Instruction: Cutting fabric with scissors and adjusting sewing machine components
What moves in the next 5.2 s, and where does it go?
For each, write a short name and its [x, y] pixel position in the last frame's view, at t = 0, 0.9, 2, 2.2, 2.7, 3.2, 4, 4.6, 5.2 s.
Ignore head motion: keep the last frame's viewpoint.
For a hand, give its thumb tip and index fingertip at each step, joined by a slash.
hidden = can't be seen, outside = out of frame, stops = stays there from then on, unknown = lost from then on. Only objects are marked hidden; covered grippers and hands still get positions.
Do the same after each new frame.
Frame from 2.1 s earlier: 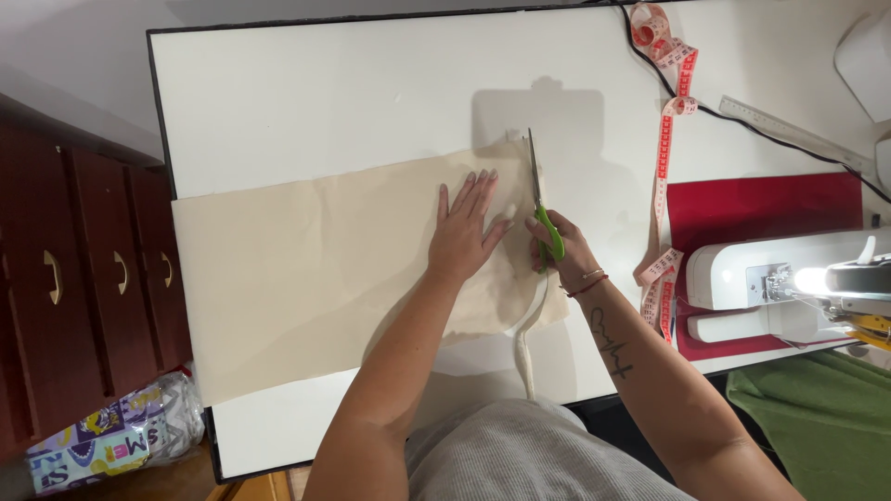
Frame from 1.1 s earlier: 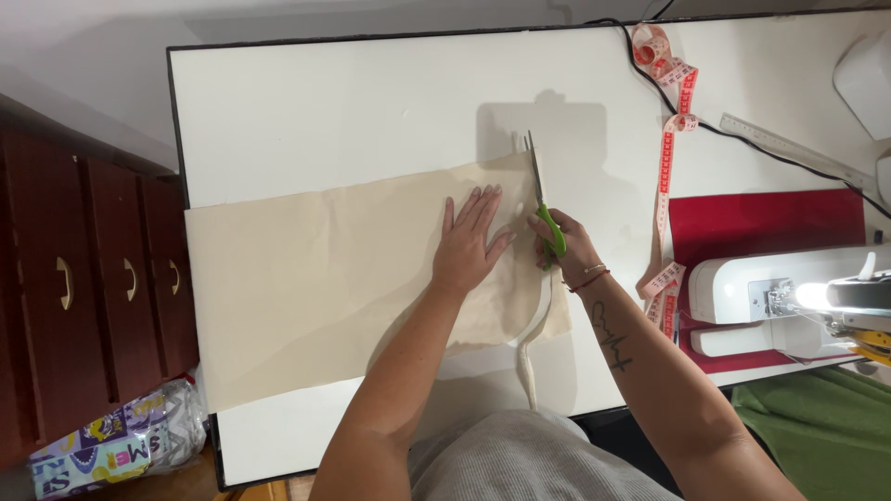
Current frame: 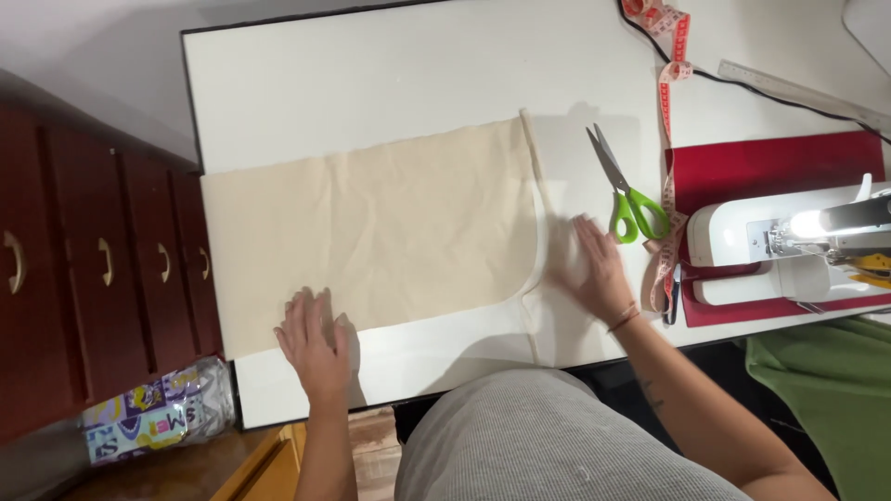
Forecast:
large cream fabric piece: [373, 237] [441, 255] [441, 255] [441, 255] [418, 273] [441, 258] [427, 274] [422, 257] [415, 243]
narrow cream fabric offcut: [539, 271] [504, 417] hidden hidden hidden hidden hidden hidden hidden
black office chair: [710, 390] [710, 390] [710, 390] [710, 390] [710, 390] [710, 390] [710, 390] [728, 409] [669, 375]
left hand: [344, 317]/[329, 291] [459, 479]/[478, 479] unknown
right hand: [556, 269]/[577, 223] [553, 395]/[545, 392] [390, 465]/[389, 428] [511, 359]/[518, 335] [491, 211]/[501, 206] [402, 137]/[377, 69] [548, 287]/[545, 259] [614, 385]/[586, 358] [618, 364]/[613, 329]

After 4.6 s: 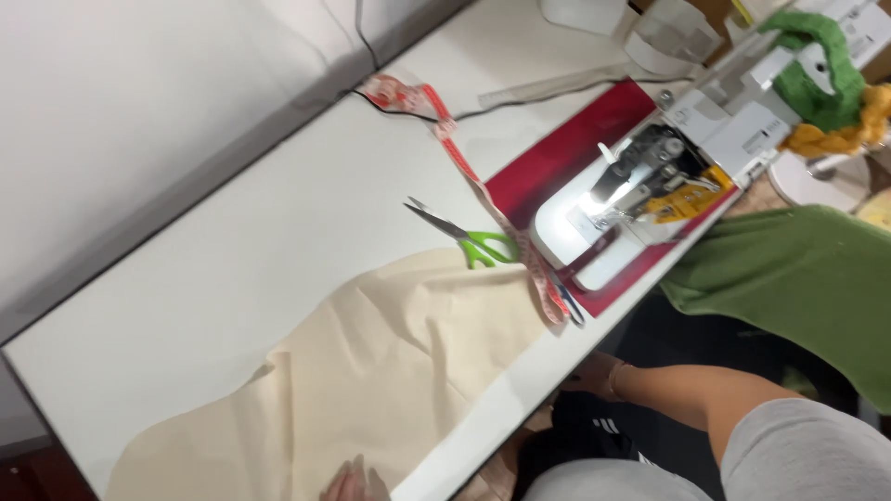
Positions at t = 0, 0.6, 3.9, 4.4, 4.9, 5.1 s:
large cream fabric piece: [348, 390] [343, 372] stops
black office chair: [696, 355] [631, 362] [683, 278] [683, 278] [683, 278] hidden
left hand: [373, 469]/[354, 454] [398, 479]/[349, 464] unknown
right hand: [594, 394]/[558, 382] [590, 369]/[567, 338] [805, 54]/[794, 64] unknown

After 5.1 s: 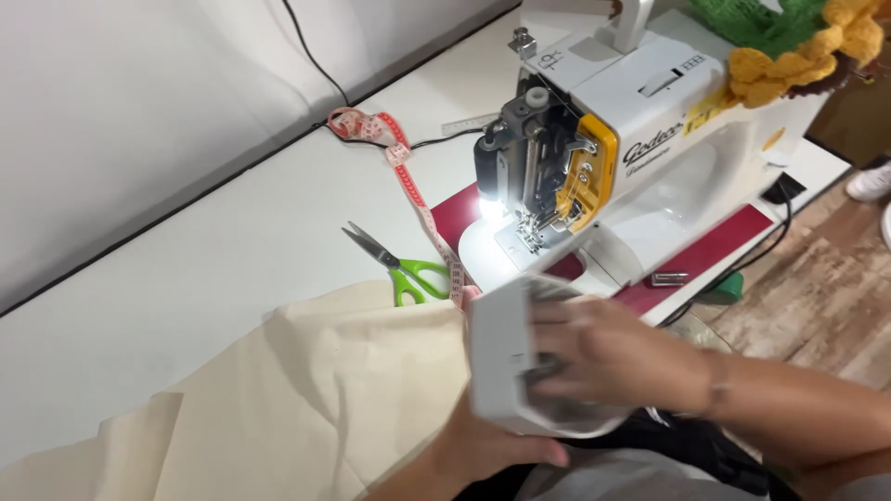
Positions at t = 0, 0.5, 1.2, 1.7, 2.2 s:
white sewing machine end cover: [536, 355] [280, 279] [371, 153] [382, 169] [476, 180]
silver Wahl screwdriver tool: hidden [409, 403] [372, 388] stops
left hand: [557, 455]/[539, 358] [200, 350]/[259, 265] [390, 266]/[383, 161] [409, 258]/[328, 103] [493, 289]/[418, 126]
right hand: [542, 377]/[522, 358] [420, 396]/[401, 390] [572, 258]/[663, 203] [620, 251]/[652, 197] [624, 270]/[667, 238]

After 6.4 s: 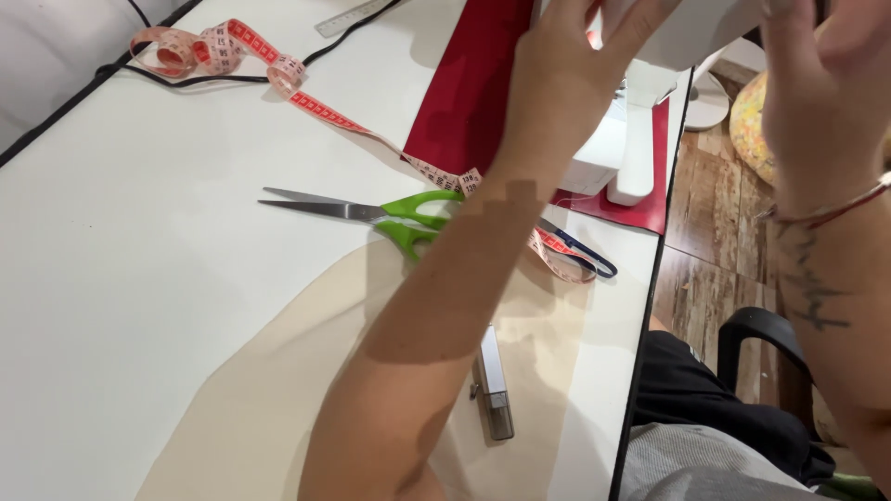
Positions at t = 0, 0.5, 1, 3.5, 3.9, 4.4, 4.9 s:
white sewing machine end cover: [689, 28] hidden hidden [673, 38] [703, 40] [661, 45] [661, 39]

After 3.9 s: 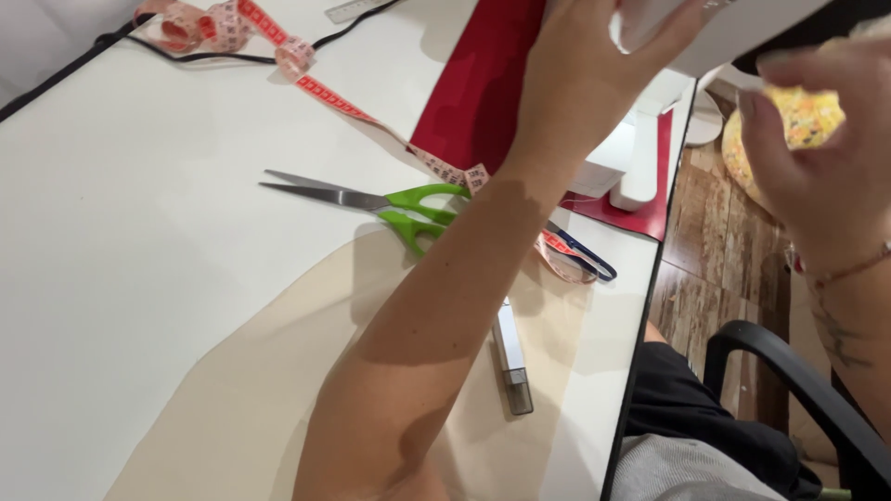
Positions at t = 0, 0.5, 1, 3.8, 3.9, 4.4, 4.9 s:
white sewing machine end cover: [717, 28] [673, 33] [673, 26] [716, 5] [715, 3] [715, 5] outside
silver Wahl screwdriver tool: [511, 355] [511, 355] [511, 355] [786, 119] [813, 98] [785, 87] [757, 75]
left hand: [705, 14]/[654, 10] [692, 15]/outside [701, 5]/outside [717, 40]/outside [709, 51]/outside [716, 48]/outside [707, 43]/outside
right hand: [754, 84]/[770, 71] outside [745, 7]/[740, 10] [771, 141]/[833, 133] [779, 118]/[880, 109] [762, 116]/[844, 103] [717, 86]/[789, 75]

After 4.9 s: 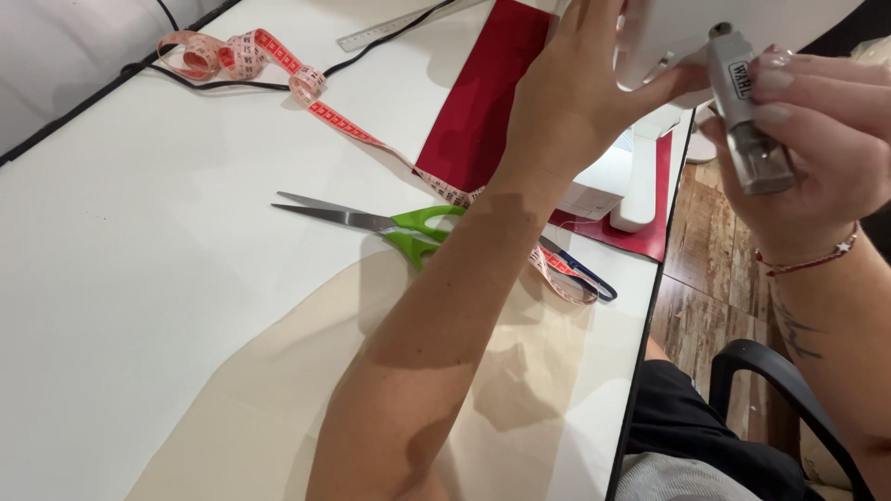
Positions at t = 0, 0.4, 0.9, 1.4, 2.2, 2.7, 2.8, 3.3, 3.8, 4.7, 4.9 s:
white sewing machine end cover: [703, 31] outside outside stops
silver Wahl screwdriver tool: [745, 109] [684, 100] [672, 91] [661, 89] [651, 115] [661, 104] [660, 104] [639, 92] [678, 87] [674, 82] [674, 79]
small metal screw: [720, 31] [713, 32] [726, 32] [702, 33] [692, 55] [691, 53] [692, 49] [680, 41] [715, 24] [707, 32] [698, 32]
left hand: [700, 74]/outside [678, 102]/outside [704, 143]/[660, 109] [673, 164]/[682, 99] [741, 145]/[643, 158] [674, 169]/[684, 130] [679, 164]/[691, 122] [703, 142]/[663, 125] [745, 122]/[698, 94] [798, 113]/[692, 107] [771, 118]/[709, 113]
right hand: [709, 117]/[777, 109] [668, 86]/[687, 91] [659, 107]/[667, 93] [700, 125]/[667, 132] [701, 85]/[640, 75] [704, 76]/[645, 96] [712, 66]/[655, 97] [701, 69]/[626, 45] [743, 49]/[665, 72] [712, 52]/[633, 44] [715, 55]/[631, 52]

